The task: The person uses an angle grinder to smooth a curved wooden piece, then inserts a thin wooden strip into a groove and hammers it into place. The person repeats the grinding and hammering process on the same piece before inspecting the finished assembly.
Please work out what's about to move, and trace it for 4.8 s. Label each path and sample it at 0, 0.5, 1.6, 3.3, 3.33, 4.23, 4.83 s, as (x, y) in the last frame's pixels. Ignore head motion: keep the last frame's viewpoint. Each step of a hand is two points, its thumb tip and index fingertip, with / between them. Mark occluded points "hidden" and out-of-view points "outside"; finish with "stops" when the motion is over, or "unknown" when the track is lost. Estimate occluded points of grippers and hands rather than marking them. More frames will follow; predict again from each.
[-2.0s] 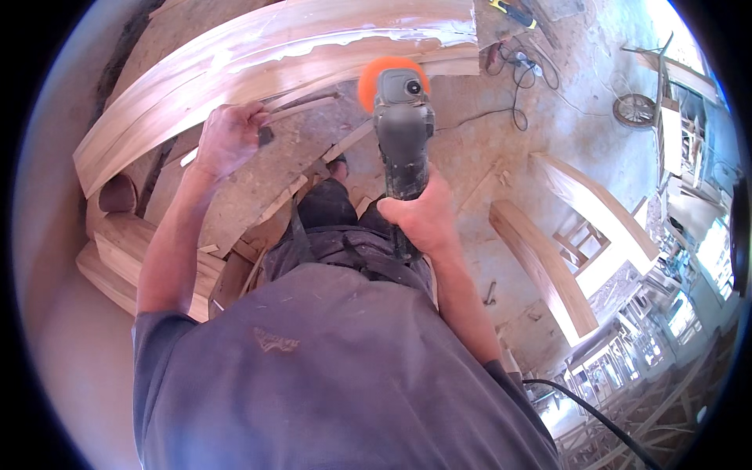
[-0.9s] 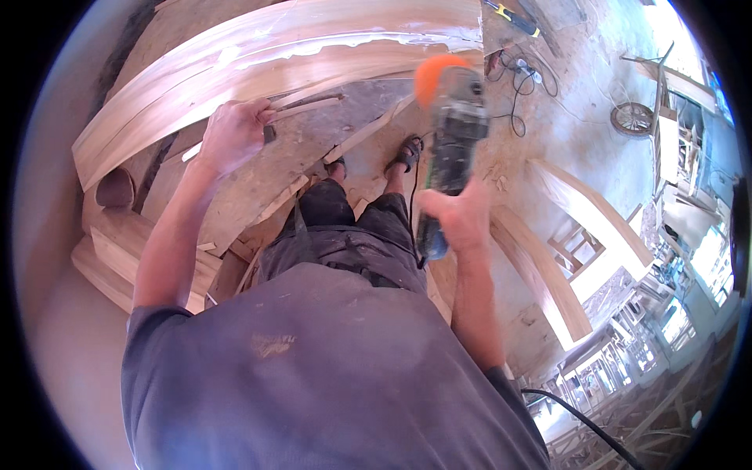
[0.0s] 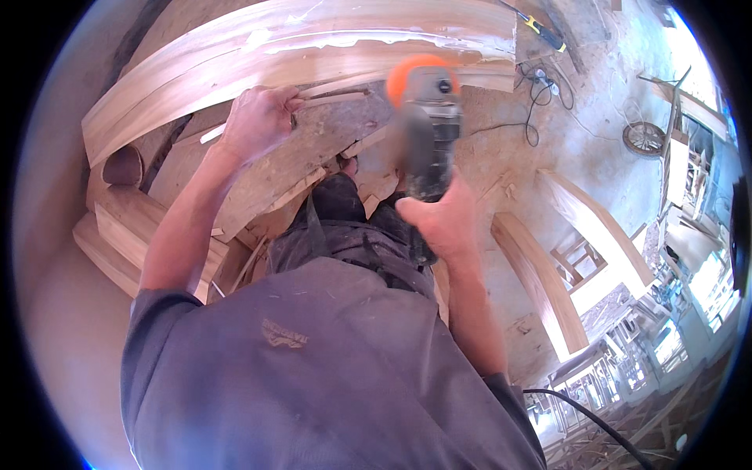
angle grinder with orange disc: (429, 141) (425, 140) (521, 160) (484, 147) (475, 148) (557, 179) (571, 171)
thin wooden strip: (353, 81) (351, 82) (362, 79) (362, 81) (362, 80) (394, 85) (364, 60)
left hand: (294, 104)/(292, 105) (295, 103)/(291, 105) (292, 106)/(289, 108) (290, 104)/(291, 106) (290, 104)/(291, 105) (281, 155)/(283, 166) (259, 181)/(271, 182)
right hand: (407, 199)/(424, 177) (402, 199)/(417, 178) (484, 196)/(490, 186) (457, 193)/(466, 185) (455, 193)/(463, 185) (527, 205)/(518, 186) (537, 201)/(527, 184)

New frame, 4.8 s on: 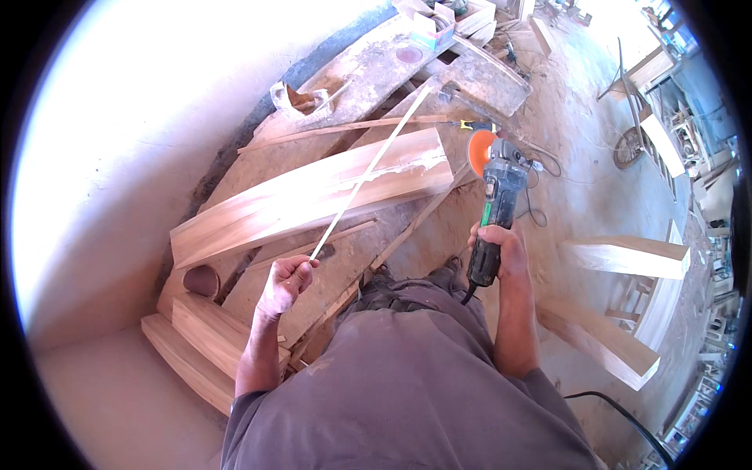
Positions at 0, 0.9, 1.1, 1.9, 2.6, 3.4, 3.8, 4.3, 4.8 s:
angle grinder with orange disc: (499, 200) (440, 239) (406, 239) (470, 210) (410, 236) (472, 209) (458, 215) (457, 220) (425, 236)
thin wooden strip: (356, 190) (371, 213) (366, 217) (371, 212) stops
left hand: (310, 263)/(317, 269) (334, 236)/(329, 242) (333, 235)/(329, 240) (335, 233)/(330, 237) stops
right hand: (485, 231)/(479, 227) (436, 277)/(444, 265) (409, 278)/(419, 260) (459, 244)/(465, 239) (411, 275)/(420, 263) (461, 241)/(466, 239) (450, 250)/(458, 246) (447, 255)/(455, 250) (423, 273)/(431, 263)

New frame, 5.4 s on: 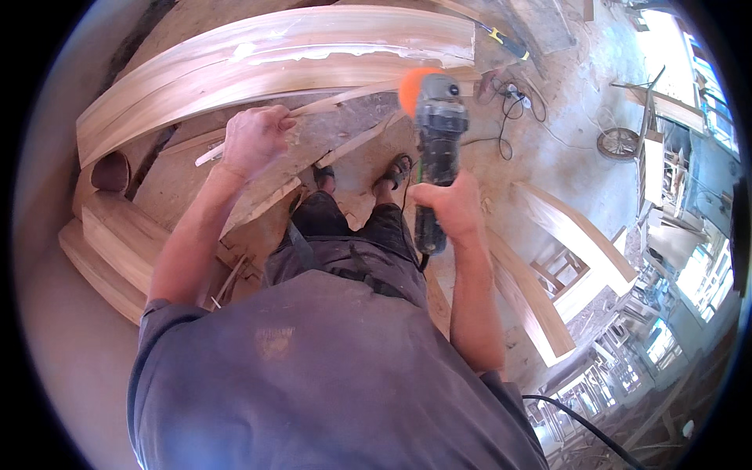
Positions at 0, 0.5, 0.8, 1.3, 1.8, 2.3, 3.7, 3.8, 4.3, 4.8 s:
angle grinder with orange disc: (437, 147) (524, 159) (529, 179) (547, 124) (559, 29) outside outside outside outside outside
thin wooden strip: (338, 99) (344, 97) (336, 74) (341, 38) (383, 23) outside outside outside outside (503, 59)
left hand: (288, 122)/(280, 125) (278, 130)/(272, 135) (262, 143)/(253, 162) (265, 119)/(273, 138) (335, 134)/(336, 139) (405, 67)/(403, 59) (491, 38)/(501, 58) (494, 42)/(507, 65) (502, 47)/(509, 70) (515, 124)/(507, 141)
right hand: (415, 191)/(425, 182) (503, 170)/(497, 169) (508, 198)/(502, 191) (526, 150)/(520, 143) (548, 62)/(538, 50) (528, 17)/(503, 7) outside outside outside outside

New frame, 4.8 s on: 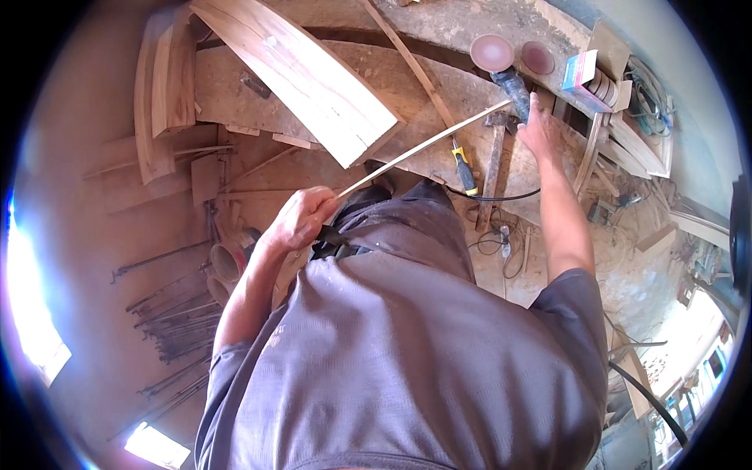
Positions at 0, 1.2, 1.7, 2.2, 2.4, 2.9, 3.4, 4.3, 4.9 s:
thin wooden strip: (394, 162) (330, 171) (294, 128) (314, 96) (315, 90) (317, 88) (288, 61) (286, 49) (275, 38)
left hand: (338, 205)/(328, 211) (336, 178)/(336, 164) (306, 142)/(307, 138) (317, 109)/(319, 107) (320, 103)/(321, 100) (323, 102)/(327, 100) (278, 47)/(279, 42) (267, 43)/(268, 40) (265, 37)/(259, 36)
right hand: (526, 124)/(535, 93) (439, 142)/(427, 151) (396, 169)/(398, 165) (382, 167)/(384, 165) (385, 160)/(386, 157) (390, 157)/(392, 156) (400, 162)/(401, 162) (404, 162)/(407, 158) (273, 42)/(281, 48)

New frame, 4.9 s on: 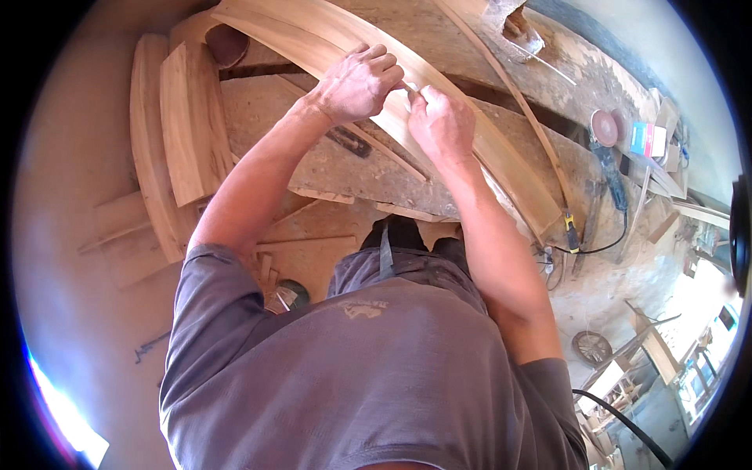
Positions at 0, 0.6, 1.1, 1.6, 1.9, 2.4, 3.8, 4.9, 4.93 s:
thin wooden strip: (414, 90) (427, 98) (432, 117) (480, 193) (458, 166) (430, 80) (488, 162) (517, 235) (518, 232)
left hand: (394, 85)/(389, 82) (410, 90)/(397, 92) (350, 74)/(344, 73) (415, 139)/(429, 136) (373, 133)/(376, 128) (335, 87)/(330, 83) (429, 192)/(424, 195) (479, 233)/(470, 234) (481, 226)/(473, 225)
right hand: (412, 96)/(419, 105) (417, 91)/(423, 99) (469, 144)/(464, 140) (455, 164)/(455, 161) (525, 206)/(525, 195) (485, 77)/(477, 74) (525, 142)/(524, 144) (567, 241)/(565, 236) (565, 242)/(564, 236)

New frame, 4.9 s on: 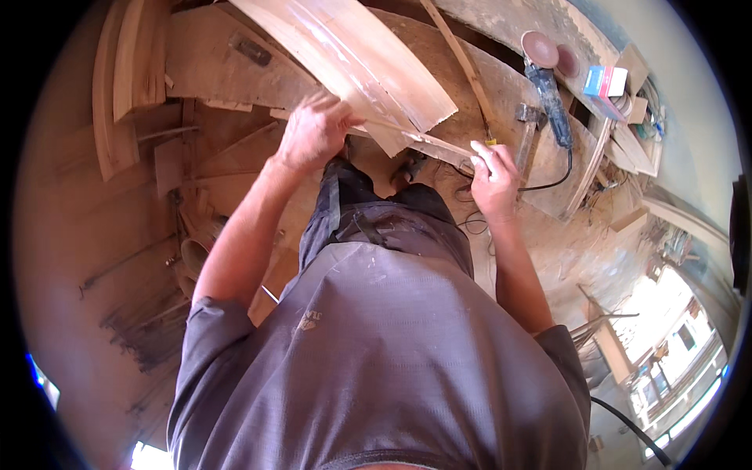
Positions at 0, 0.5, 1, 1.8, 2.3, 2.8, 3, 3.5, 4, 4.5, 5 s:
thin wooden strip: (405, 133) (395, 112) (400, 100) (403, 107) (402, 107) (390, 96) (394, 98) (384, 87) (379, 86) stops
left hand: (356, 121)/(346, 119) (364, 87)/(362, 81) (366, 72)/(364, 66) (369, 76)/(367, 74) (368, 74)/(367, 70) (351, 59)/(353, 58) (354, 65)/(359, 62) (347, 61)/(351, 58) (332, 41)/(339, 39) (372, 83)/(377, 80) (369, 84)/(372, 80)
right hand: (477, 158)/(473, 148) (442, 179)/(440, 171) (443, 171)/(442, 162) (452, 174)/(451, 163) (451, 179)/(450, 167) (440, 161)/(441, 154) (458, 184)/(460, 180) (447, 171)/(451, 165) (489, 180)/(497, 177) (514, 157)/(524, 153) (544, 123)/(559, 130)

